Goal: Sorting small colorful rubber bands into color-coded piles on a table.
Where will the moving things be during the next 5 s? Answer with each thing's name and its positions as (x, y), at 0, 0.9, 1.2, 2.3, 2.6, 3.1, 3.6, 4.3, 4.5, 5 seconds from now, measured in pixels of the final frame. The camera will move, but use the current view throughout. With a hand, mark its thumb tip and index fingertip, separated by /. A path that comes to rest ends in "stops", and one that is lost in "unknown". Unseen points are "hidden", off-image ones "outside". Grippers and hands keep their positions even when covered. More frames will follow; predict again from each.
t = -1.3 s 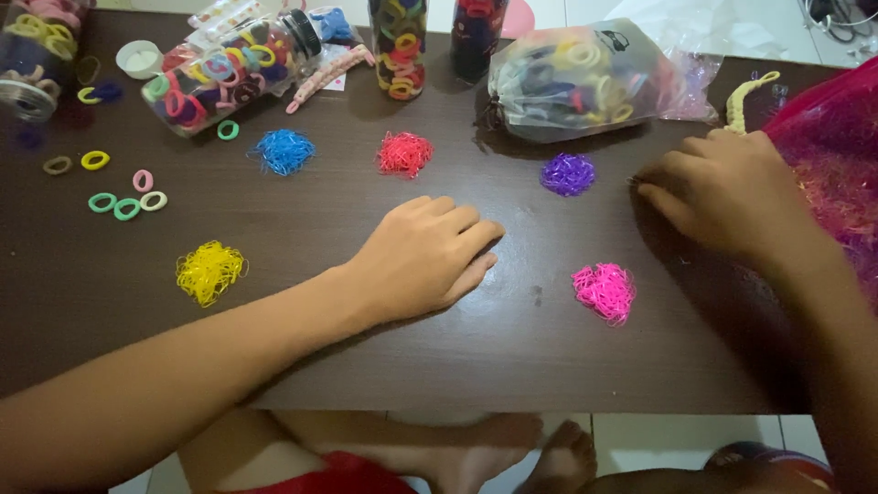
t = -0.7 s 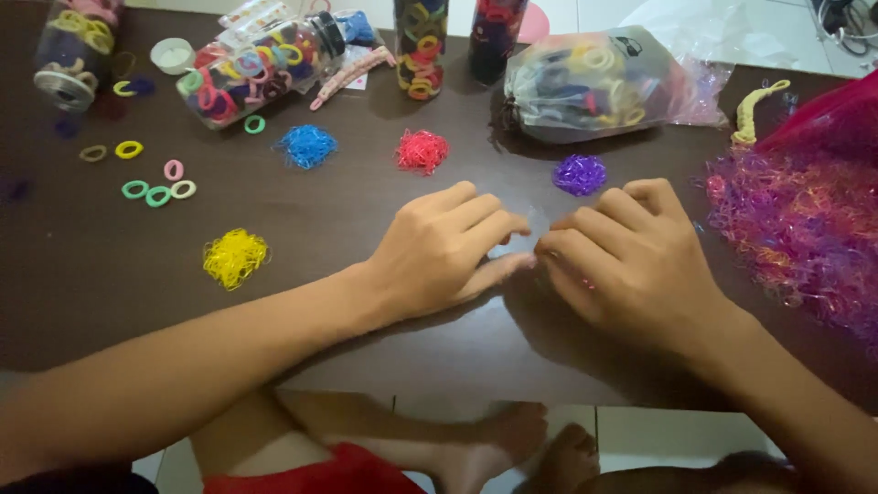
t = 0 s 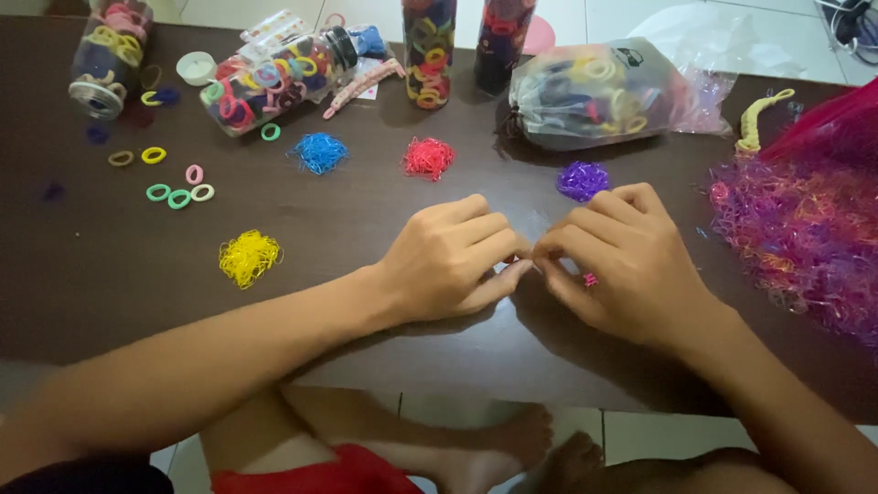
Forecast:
left hand: (523, 259)/(516, 255) (511, 256)/(505, 258) (510, 251)/(506, 251) (521, 260)/(516, 250) (518, 259)/(510, 257) (517, 267)/(503, 268) (518, 269)/(503, 268) (516, 256)/(510, 254) (516, 255)/(514, 256) (528, 267)/(517, 260)
right hand: (547, 252)/(547, 254) (552, 245)/(559, 253) (547, 247)/(547, 243) (537, 249)/(542, 254) (539, 250)/(541, 254) (538, 259)/(541, 260) (538, 256)/(538, 262) (531, 255)/(526, 249) (539, 252)/(536, 253) (548, 252)/(545, 258)

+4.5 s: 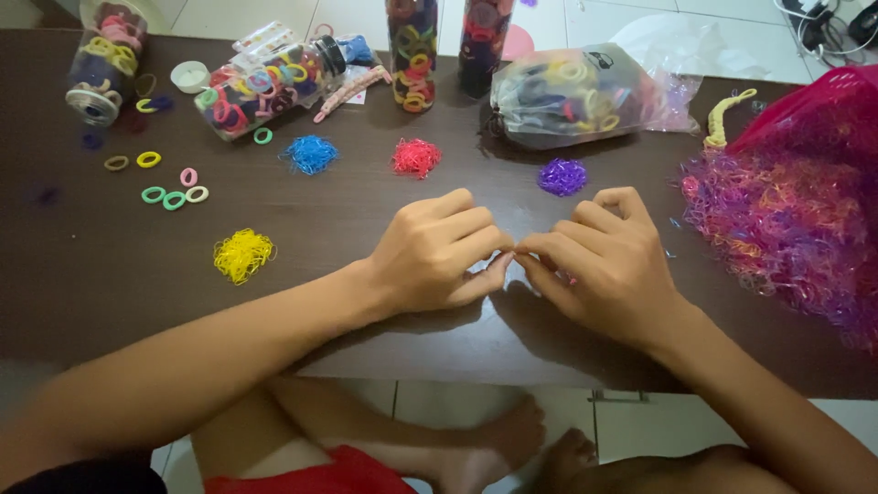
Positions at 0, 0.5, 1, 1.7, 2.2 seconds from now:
left hand: (506, 248)/(503, 249) (517, 259)/(506, 253) (513, 259)/(505, 253) (512, 257)/(499, 254) (443, 224)/(438, 220)
right hand: (528, 246)/(525, 247) (536, 245)/(533, 251) (532, 251)/(530, 249) (532, 253)/(535, 262) (526, 255)/(515, 239)

